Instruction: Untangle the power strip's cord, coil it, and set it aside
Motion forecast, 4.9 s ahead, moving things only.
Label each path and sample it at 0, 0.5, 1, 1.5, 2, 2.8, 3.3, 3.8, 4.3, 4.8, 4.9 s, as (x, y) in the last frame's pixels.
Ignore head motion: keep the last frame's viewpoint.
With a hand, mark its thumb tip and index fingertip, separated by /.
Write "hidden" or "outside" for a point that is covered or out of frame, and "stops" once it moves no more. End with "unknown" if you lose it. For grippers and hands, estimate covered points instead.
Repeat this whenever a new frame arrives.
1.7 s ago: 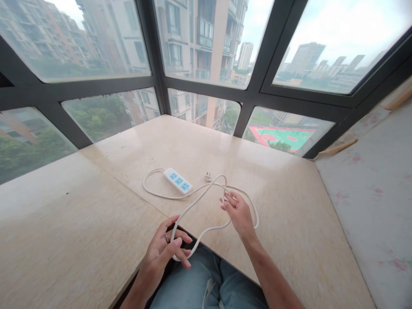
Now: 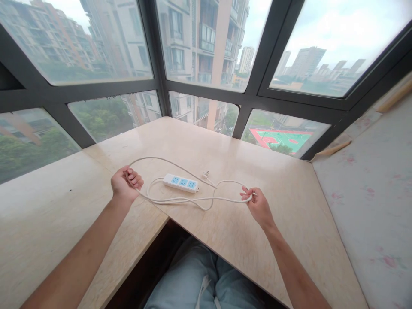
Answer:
white power strip with cord: (181, 183) (180, 182) (182, 182) (197, 185) (185, 181) (178, 183) (171, 183) (183, 182) (190, 181) stops
left hand: (132, 166)/(129, 173) (156, 178)/(160, 165) (214, 197)/(217, 199) (209, 175)/(213, 176) (101, 103)/(100, 99) (161, 179)/(163, 170) (145, 178)/(148, 169) (168, 181)/(162, 172) (246, 214)/(235, 205) (274, 243)/(267, 237) (273, 249)/(268, 240)
right hand: (242, 195)/(248, 195) (235, 193)/(240, 195) (231, 201)/(239, 186) (229, 186)/(229, 179) (239, 180)/(239, 179) (186, 222)/(178, 209) (230, 210)/(223, 213) (300, 205)/(294, 204) (279, 228)/(265, 204) (259, 234)/(249, 216) (264, 235)/(252, 226)

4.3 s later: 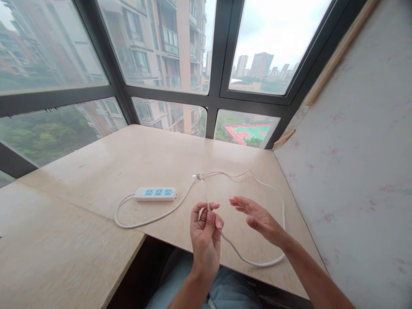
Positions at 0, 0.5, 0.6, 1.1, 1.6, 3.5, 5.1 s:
white power strip with cord: (155, 194) (160, 192) (161, 191) (181, 184) (177, 181) (121, 190) (114, 191)
left hand: (214, 213)/(206, 206) (245, 232)/(241, 228) (245, 238)/(242, 230) (248, 186)/(248, 173) (229, 156)/(228, 161) (121, 185)/(106, 190) (178, 166)/(180, 170)
right hand: (245, 218)/(233, 198) (234, 227)/(225, 213) (238, 226)/(228, 221) (251, 227)/(244, 239) (308, 215)/(313, 235) (256, 212)/(252, 209) (212, 164)/(216, 168)

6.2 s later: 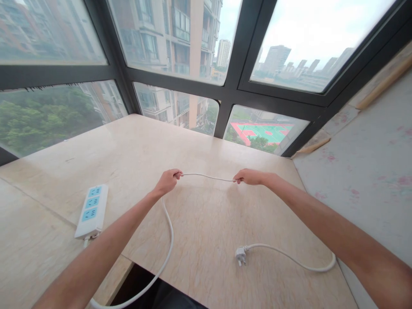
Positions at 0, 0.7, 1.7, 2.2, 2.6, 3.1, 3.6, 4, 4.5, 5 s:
white power strip with cord: (92, 210) (94, 210) (97, 211) (102, 211) (110, 211) (108, 211) (112, 211) (115, 210) (108, 210) (110, 213)
left hand: (179, 175)/(181, 178) (161, 173)/(164, 175) (174, 178)/(176, 176) (233, 175)/(231, 174) (228, 171)/(225, 180) (209, 166)/(208, 172) (247, 194)/(250, 184) (260, 227)/(246, 210) (256, 223)/(267, 211) (253, 214)/(268, 221)

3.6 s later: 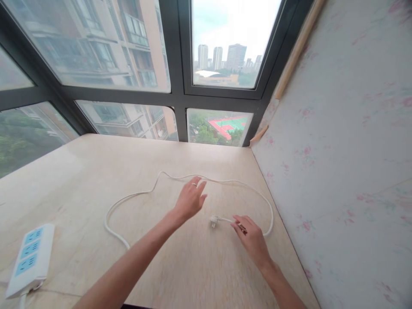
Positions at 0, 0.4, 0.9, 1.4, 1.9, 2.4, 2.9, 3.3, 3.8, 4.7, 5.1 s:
white power strip with cord: (31, 259) (37, 256) (34, 258) (34, 261) (30, 263) (25, 265) (26, 265) (28, 263) (24, 264) (20, 268) (22, 267)
left hand: (201, 193)/(204, 183) (218, 219)/(209, 207) (217, 216)/(227, 203) (215, 209)/(228, 211) (207, 215)/(200, 204) (205, 218)/(207, 204) (195, 214)/(202, 198) (186, 211)/(199, 197) (187, 202)/(188, 192) (191, 203)/(188, 199) (186, 236)/(179, 233)
right hand: (234, 224)/(230, 219) (222, 223)/(222, 211) (251, 206)/(252, 198) (232, 235)/(226, 206) (224, 224)/(227, 207) (227, 222)/(224, 213) (229, 197)/(227, 189) (211, 202)/(210, 190) (213, 198)/(217, 199) (229, 204)/(229, 209) (232, 214)/(234, 222)

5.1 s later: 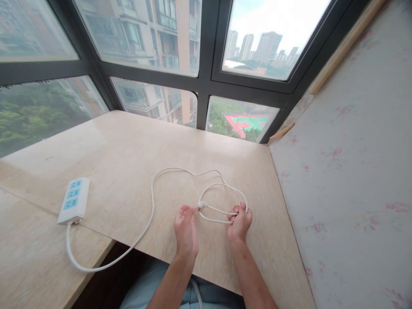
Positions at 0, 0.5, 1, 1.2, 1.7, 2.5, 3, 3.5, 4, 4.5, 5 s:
left hand: (196, 210)/(190, 207) (201, 197)/(205, 201) (197, 197)/(194, 206) (194, 193)/(190, 200) (183, 198)/(183, 196) (180, 198)/(178, 210) (179, 191)/(182, 195) (195, 208)/(193, 204) (179, 194)/(182, 199) (201, 203)/(194, 210) (202, 182)/(197, 182)
right hand: (242, 201)/(241, 208) (227, 208)/(227, 212) (220, 185)/(218, 188) (216, 188)/(219, 197) (232, 200)/(225, 213) (225, 191)/(206, 206) (206, 198)/(209, 207) (221, 203)/(217, 218) (223, 205)/(219, 203) (215, 204)/(204, 220) (219, 190)/(222, 203)

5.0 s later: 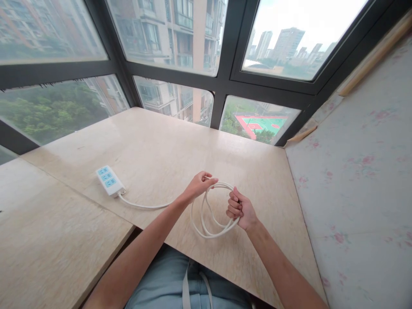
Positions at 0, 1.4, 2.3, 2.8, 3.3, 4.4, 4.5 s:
white power strip with cord: (110, 181) (119, 177) (119, 178) (119, 177) (149, 178) (153, 180) (154, 180)
left hand: (218, 179)/(212, 178) (218, 197)/(216, 190) (217, 205)/(228, 208) (211, 199)/(206, 183) (205, 203)/(198, 204) (197, 201)/(199, 202) (199, 199)/(200, 201)
right hand: (235, 188)/(237, 201) (233, 207)/(228, 207) (241, 193)/(223, 203) (223, 207)/(223, 205) (223, 217)/(224, 215) (227, 210)/(215, 211) (226, 200)/(218, 203)

